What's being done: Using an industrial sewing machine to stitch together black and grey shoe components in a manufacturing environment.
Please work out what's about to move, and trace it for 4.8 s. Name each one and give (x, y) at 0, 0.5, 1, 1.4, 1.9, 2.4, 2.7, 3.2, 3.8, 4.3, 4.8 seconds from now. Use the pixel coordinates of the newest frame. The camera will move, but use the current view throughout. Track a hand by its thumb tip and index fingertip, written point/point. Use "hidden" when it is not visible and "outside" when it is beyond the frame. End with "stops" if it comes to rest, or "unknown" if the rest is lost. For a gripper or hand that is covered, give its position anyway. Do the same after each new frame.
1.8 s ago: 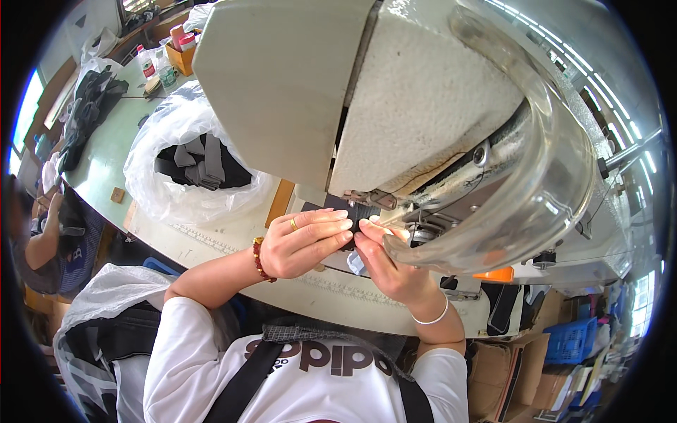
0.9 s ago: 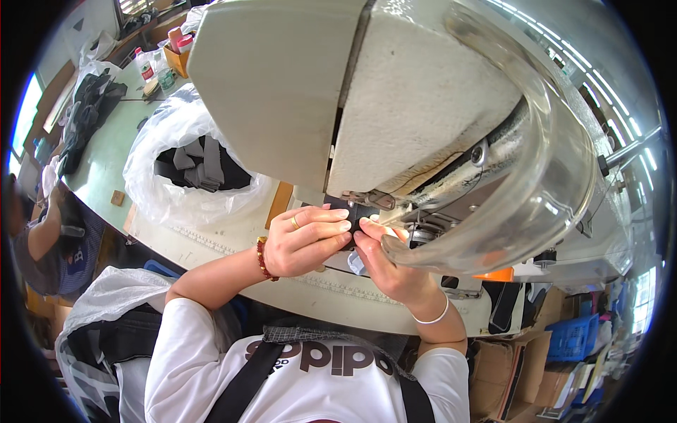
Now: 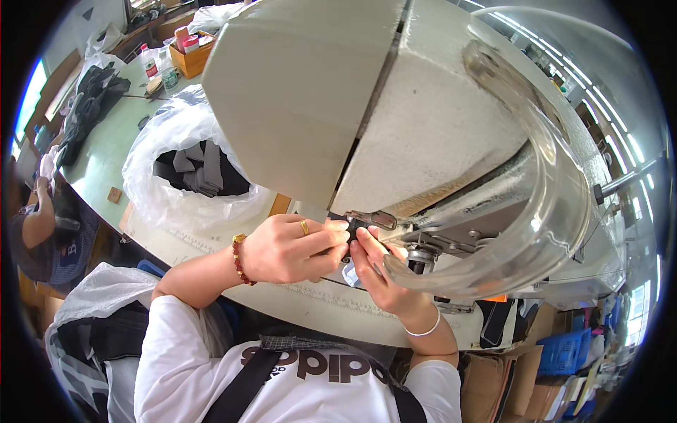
black and grey shoe upper: (353, 233) (353, 238) (352, 238) (349, 236) (352, 239) (350, 239) (351, 237) (350, 238) (349, 235) (350, 232) (375, 248)
left hand: (330, 250)/(332, 248) (333, 238)/(337, 235) (327, 233)/(343, 230) (324, 240)/(337, 237) (331, 234)/(340, 230) (327, 231)/(339, 226) (327, 237)/(335, 229) (323, 224)/(334, 219) (319, 224)/(335, 221) (323, 216)/(333, 214) (330, 247)/(344, 250)
right hand: (366, 254)/(360, 247) (371, 245)/(360, 228) (367, 254)/(362, 232) (392, 248)/(371, 234) (368, 257)/(360, 231) (402, 235)/(366, 229) (396, 237)/(368, 228) (392, 252)/(377, 241) (369, 259)/(363, 231) (378, 234)/(376, 224) (405, 258)/(401, 243)

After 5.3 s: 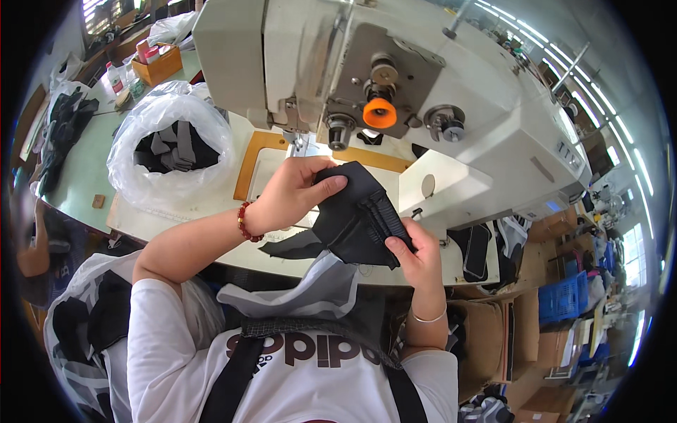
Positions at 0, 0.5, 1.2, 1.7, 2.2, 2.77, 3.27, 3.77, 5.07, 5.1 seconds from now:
black and grey shoe upper: (344, 233) (342, 243) (463, 336) (439, 340) stops
black and grey shoe upper: hidden hidden hidden hidden hidden hidden hidden (149, 314) (323, 243) (321, 243)
left hand: (341, 183)/(342, 184) (341, 191)/(353, 186) (342, 219)/(335, 220) (299, 221)/(307, 220) (181, 279)/(190, 257) (120, 297)/(115, 268) (123, 295)/(113, 268) (153, 339)/(121, 283) (273, 233)/(283, 219) (255, 255)/(265, 249)
right hand: (383, 237)/(386, 227) (390, 261)/(393, 245) (504, 349)/(508, 344) (521, 323)/(524, 317) (510, 412)/(496, 404) unknown

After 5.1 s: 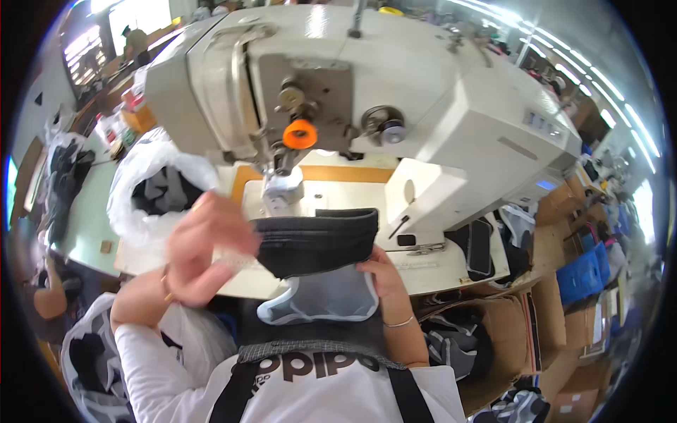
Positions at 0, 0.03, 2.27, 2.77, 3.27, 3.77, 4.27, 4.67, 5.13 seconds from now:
black and grey shoe upper: (317, 264) (316, 264) (319, 268) (321, 267) (325, 261) (337, 257) (337, 258) (381, 254) (347, 287)
left hand: (246, 261)/(251, 247) (227, 281)/(232, 275) unknown
right hand: (354, 271)/(345, 241) (354, 271)/(345, 241) (359, 274)/(351, 248) (365, 276)/(353, 252) (371, 273)/(357, 246) (380, 272)/(370, 251) (382, 274)/(370, 246) (428, 271)/(414, 243) (396, 338)/(379, 315)

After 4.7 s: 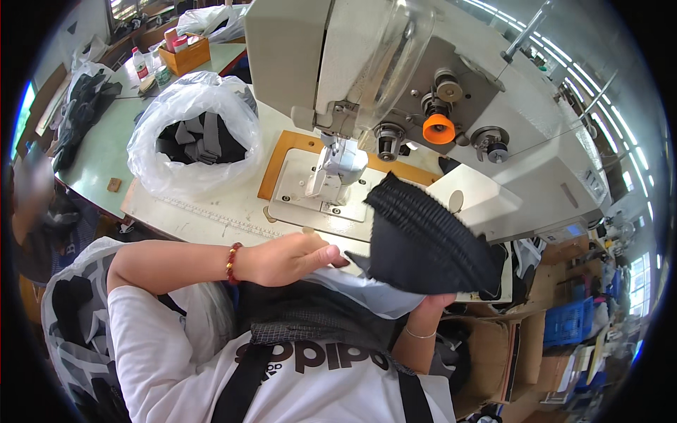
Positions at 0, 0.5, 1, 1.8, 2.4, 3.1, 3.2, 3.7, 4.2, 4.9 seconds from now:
black and grey shoe upper: (413, 254) (386, 282) (361, 250) (349, 235) (348, 234) (344, 225) (342, 227) (344, 229) (349, 232) (353, 231)
black fabric strip: hidden hidden hidden hidden hidden hidden hidden (189, 129) (286, 195) (321, 188)
left hand: (337, 250)/(341, 264) (406, 203)/(419, 208) (366, 184)/(380, 169) (336, 194)/(347, 184) (342, 186)/(353, 182) (215, 136)/(207, 137) (220, 130)/(207, 130) (191, 141)/(193, 139) (285, 188)/(296, 160) (309, 202)/(342, 186)
right hand: (453, 281)/(445, 251) (413, 339)/(408, 315) (376, 202)/(383, 191) (353, 167)/(344, 159) (362, 174)/(360, 153) (368, 178)/(352, 160) (364, 180)/(348, 161) (360, 178)/(343, 155) (359, 178)/(342, 154) (368, 184)/(343, 160)

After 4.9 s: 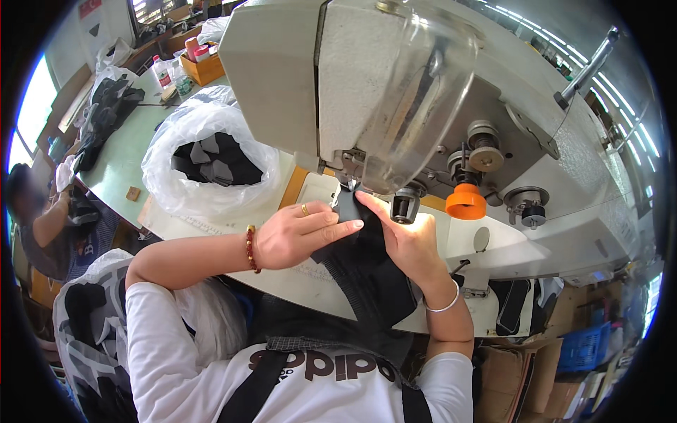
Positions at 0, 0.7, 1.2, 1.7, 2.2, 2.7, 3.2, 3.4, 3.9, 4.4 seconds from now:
black and grey shoe upper: (368, 270) (373, 271) (371, 277) (372, 283) (375, 290) (371, 287) (372, 289) (371, 288) (372, 280) (369, 276)
black fabric strip: (336, 224) (343, 243) (328, 244) (327, 246) (326, 244) (327, 248) (328, 247) (328, 245) (326, 247) (322, 247)
left hand: (324, 237)/(359, 225) (342, 220)/(349, 216) (334, 216)/(341, 212) (330, 217)/(344, 216) (334, 225)/(341, 221) (334, 220)/(343, 218) (332, 217)/(342, 212) (330, 218)/(342, 212) (327, 218)/(344, 211) (332, 221)/(344, 217)
right hand: (389, 218)/(362, 194) (386, 226)/(375, 221) (384, 248)/(373, 212) (370, 257)/(360, 225) (374, 261)/(370, 240) (385, 254)/(394, 239) (381, 253)/(387, 236) (404, 239)/(394, 229) (386, 232)/(375, 216) (392, 229)/(375, 210)

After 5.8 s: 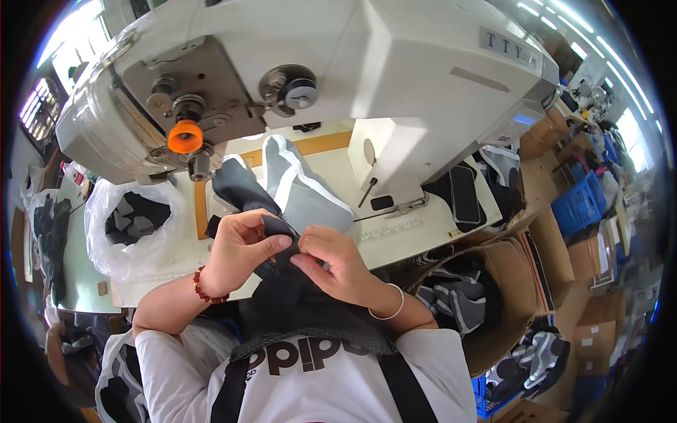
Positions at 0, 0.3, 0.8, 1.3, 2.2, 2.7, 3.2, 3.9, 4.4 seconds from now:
black and grey shoe upper: (291, 217) (292, 220) (284, 220) (280, 217) (280, 216) (283, 226) (277, 229) (270, 240) (268, 239)
black fabric strip: (279, 235) (284, 238) (298, 243) (300, 241) (301, 240) (277, 231) (243, 236) (236, 231) (236, 231)
metal thread snips: (406, 207) (401, 209) (358, 226) (310, 227) (313, 227) (385, 221) (415, 214) stops
left hand: (287, 241)/(287, 224) (290, 231)/(291, 228) (295, 226)/(299, 222) (297, 226)/(304, 219) (298, 223)/(306, 214) (269, 214)/(275, 211) (234, 204)/(221, 203) (230, 211)/(232, 201) (230, 206)/(230, 196)
right hand: (293, 260)/(305, 257) (406, 212)/(406, 197) (362, 232)/(358, 223) (314, 237)/(316, 227) (318, 234)/(319, 226) (380, 226)/(383, 219) (343, 224)/(338, 220) (250, 197)/(243, 195) (272, 194)/(260, 187)

